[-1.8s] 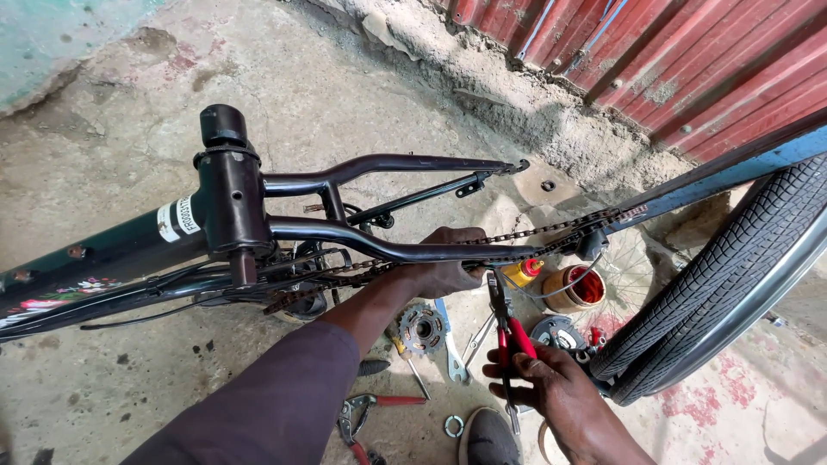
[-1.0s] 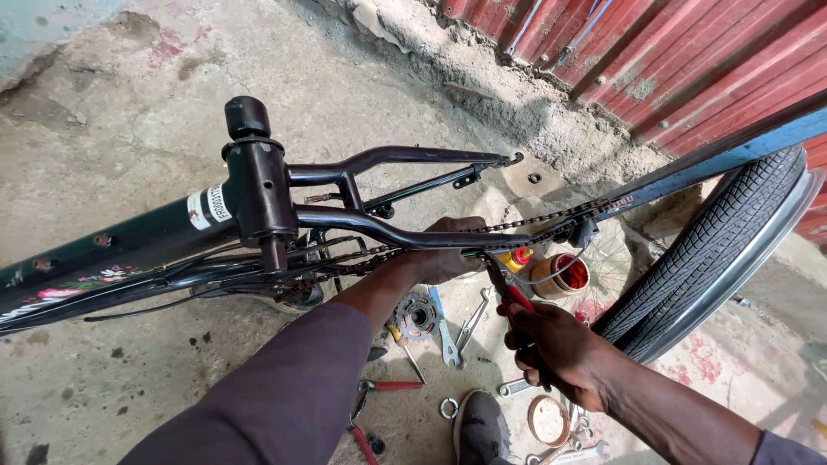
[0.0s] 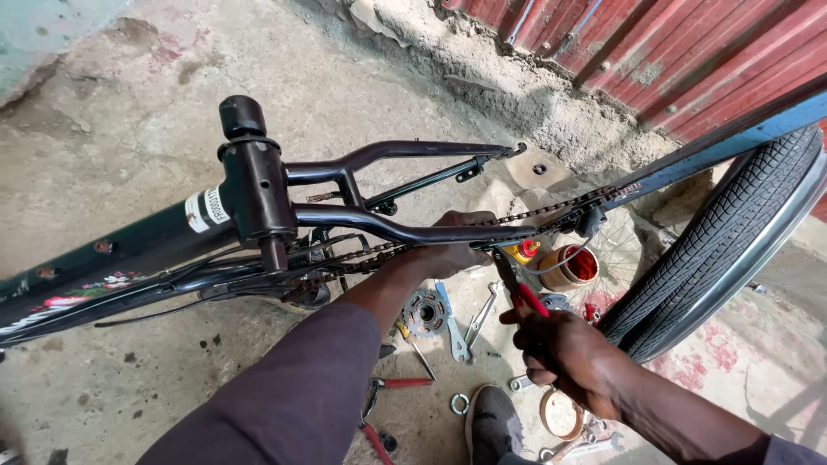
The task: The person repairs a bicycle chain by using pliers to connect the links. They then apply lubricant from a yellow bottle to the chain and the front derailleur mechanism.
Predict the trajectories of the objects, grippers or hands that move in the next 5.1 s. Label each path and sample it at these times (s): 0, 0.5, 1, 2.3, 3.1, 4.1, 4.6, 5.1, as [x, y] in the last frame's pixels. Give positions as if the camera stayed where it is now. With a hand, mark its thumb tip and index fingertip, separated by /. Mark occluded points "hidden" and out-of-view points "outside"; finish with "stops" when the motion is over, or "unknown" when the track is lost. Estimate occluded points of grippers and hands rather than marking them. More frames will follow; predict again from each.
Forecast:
red-handled pliers: [518, 287] [408, 390] stops
thin steel inner cable: [556, 265] [539, 263] [507, 259] [495, 318] [417, 363] [404, 354] [391, 359] [396, 361]
left hand: [486, 264]/[496, 230] [487, 254]/[493, 237] [477, 255]/[478, 248] [488, 325]/[475, 326] [380, 415]/[373, 398] [382, 351]/[394, 346] [378, 357]/[383, 338] [377, 355]/[383, 351]
right hand: [527, 315]/[507, 327] [451, 406]/[444, 418] [498, 273]/[505, 261] [498, 322]/[504, 325] [456, 382]/[431, 372] [431, 368]/[426, 354] [419, 385]/[410, 378] [425, 374]/[426, 384]

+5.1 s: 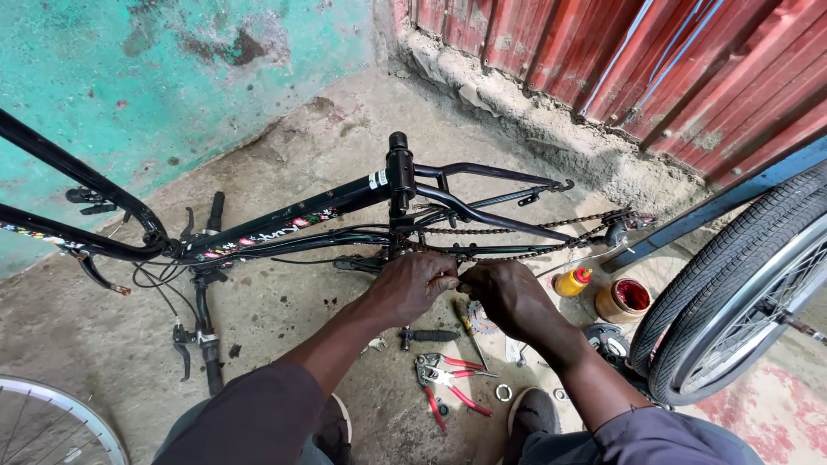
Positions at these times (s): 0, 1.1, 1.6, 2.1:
thin steel inner cable: [460, 282] [425, 311] [435, 308] [431, 297]
left hand: [449, 275]/[453, 278] [208, 293]/[209, 298] [195, 266]/[196, 266] [170, 264]/[179, 265]
right hand: [476, 287]/[477, 301] [454, 308]/[452, 304] [422, 320]/[424, 306] [406, 306]/[409, 297]

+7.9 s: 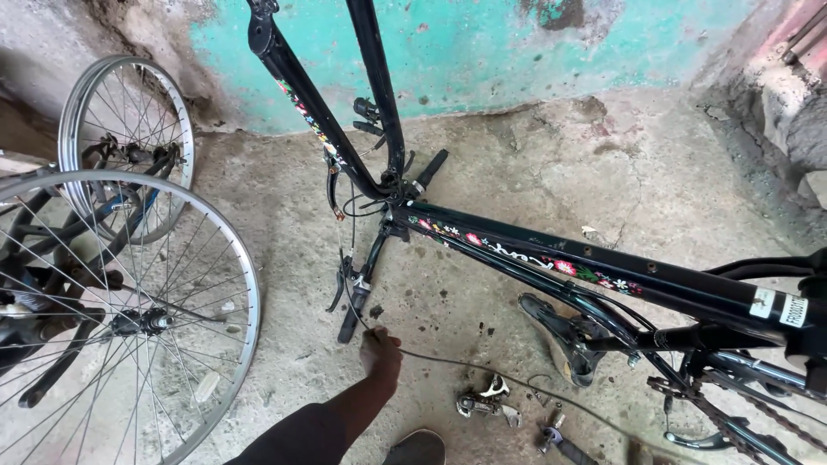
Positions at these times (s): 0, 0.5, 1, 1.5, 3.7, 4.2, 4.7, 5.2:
yellow lubricant bottle with red cap: hidden hidden outside outside outside outside outside [563, 396]
long black cable housing: [498, 375] [498, 384] [522, 374] [590, 417] outside outside outside [367, 356]
thin steel inner cable: [353, 291] [375, 293] [359, 248] hidden hidden hidden hidden hidden
left hand: [380, 331]/[388, 334] [388, 332]/[386, 336] [506, 361]/[494, 364] [510, 394]/[516, 389] unknown

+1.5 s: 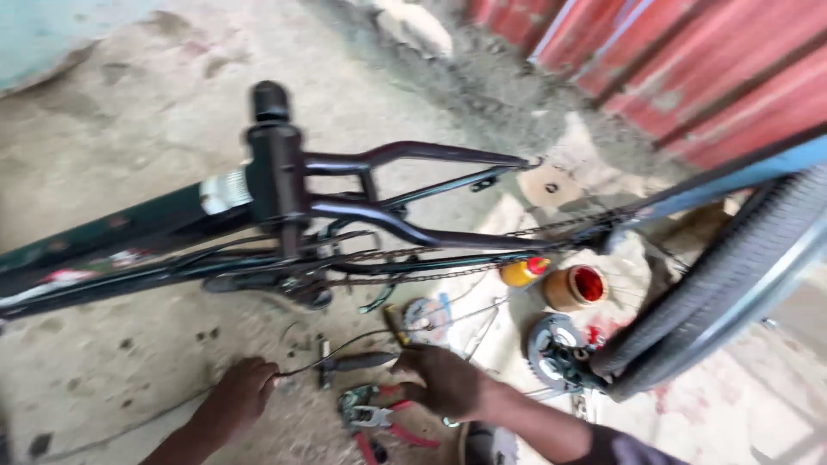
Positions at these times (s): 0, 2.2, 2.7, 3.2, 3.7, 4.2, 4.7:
yellow lubricant bottle with red cap: [522, 271] [522, 271] [532, 274] [458, 344] [224, 416] [285, 400] [274, 388]
long black cable housing: [333, 353] [522, 325] [454, 362] [340, 429] outside outside outside
right hand: [407, 390]/[398, 372] [462, 352]/[468, 362] [518, 288]/[521, 301] [451, 355]/[460, 328] [254, 407]/[220, 388] [289, 408]/[285, 384] [292, 408]/[306, 363]

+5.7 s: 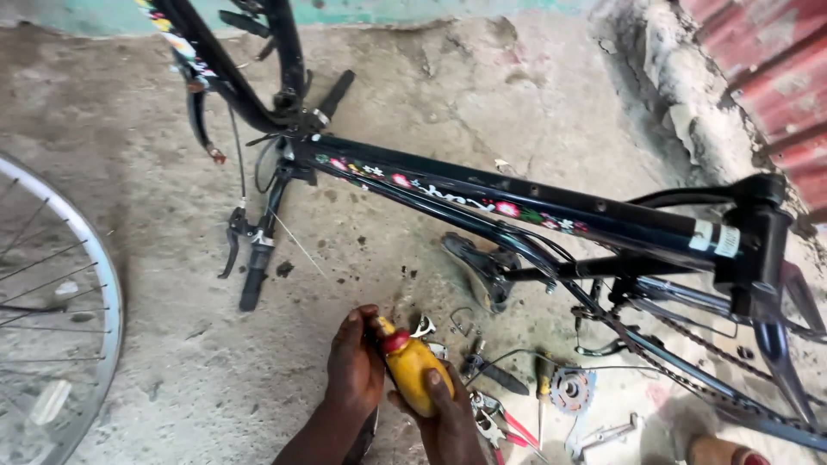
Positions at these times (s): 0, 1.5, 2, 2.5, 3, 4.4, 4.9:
yellow lubricant bottle with red cap: [416, 371] [358, 312] [350, 298] [368, 306] [375, 310] hidden hidden
long black cable housing: [517, 353] [389, 398] [392, 390] hidden hidden [351, 334] [362, 327]
thin steel inner cable: [304, 251] [304, 251] [304, 251] [304, 251] [304, 251] [262, 239] [234, 189]
left hand: [353, 317]/[373, 312] [347, 321]/[342, 300] [352, 319]/[345, 301] [357, 318]/[348, 299] [355, 316]/[345, 294] [294, 277]/[304, 265] [253, 200]/[257, 198]
right hand: [434, 374]/[420, 360] [364, 324]/[391, 286] [356, 311]/[381, 273] [376, 319]/[397, 279] [380, 328]/[400, 283] unknown

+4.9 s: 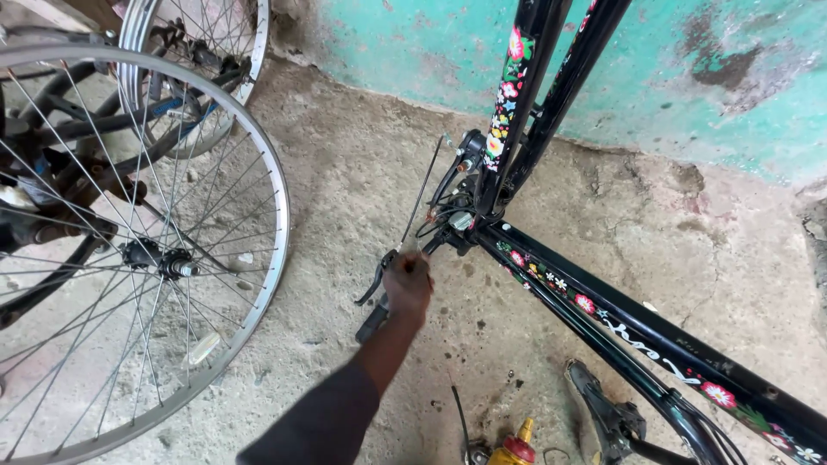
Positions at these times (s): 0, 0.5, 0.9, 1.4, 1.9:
yellow lubricant bottle with red cap: hidden outside [496, 422] [488, 416] [486, 418]
long black cable housing: [463, 424] [443, 452] outside stops
thin steel inner cable: [413, 245] [420, 298] stops
left hand: [423, 260]/[426, 259] [430, 355]/[437, 351] [432, 373]/[448, 372] stops

